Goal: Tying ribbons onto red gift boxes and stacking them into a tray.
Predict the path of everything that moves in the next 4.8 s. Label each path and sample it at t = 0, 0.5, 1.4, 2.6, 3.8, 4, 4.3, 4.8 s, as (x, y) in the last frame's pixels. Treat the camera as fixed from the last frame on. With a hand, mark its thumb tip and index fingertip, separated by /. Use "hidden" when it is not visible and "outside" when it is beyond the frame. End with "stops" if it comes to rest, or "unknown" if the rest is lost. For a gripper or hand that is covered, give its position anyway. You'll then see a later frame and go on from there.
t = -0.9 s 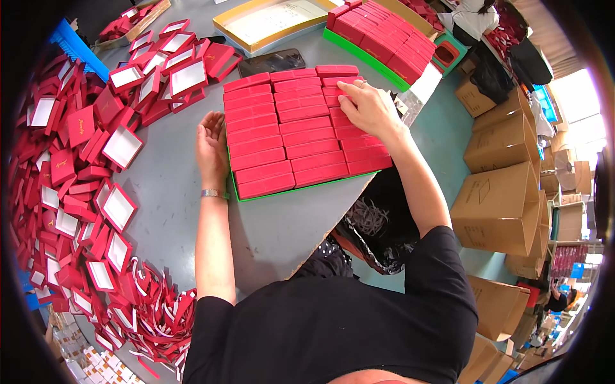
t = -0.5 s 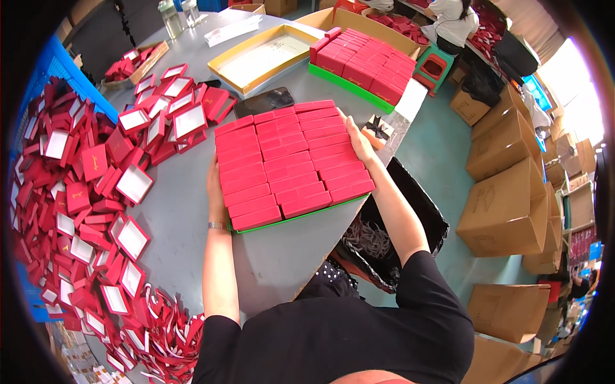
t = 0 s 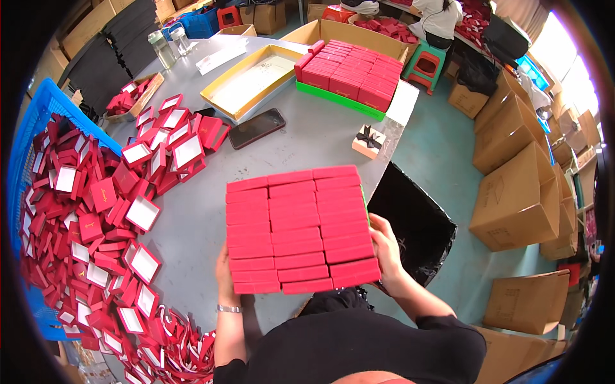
green tray filled with red gift boxes: (300, 228) (335, 224) (352, 58) (362, 61) (350, 64) stops
left hand: (230, 247)/(234, 233) (243, 232)/(254, 216) (242, 233)/(254, 225) (239, 232)/(252, 224) (231, 289)/(224, 285) (199, 324)/(184, 321) (192, 308)/(174, 304) (171, 269)/(161, 266)
right hand: (370, 228)/(368, 215) (403, 246)/(388, 243) (405, 64)/(393, 61) (412, 70)/(402, 67) (304, 207)/(305, 204) (281, 215)/(283, 211) (222, 190)/(218, 184) (174, 165)/(179, 148)

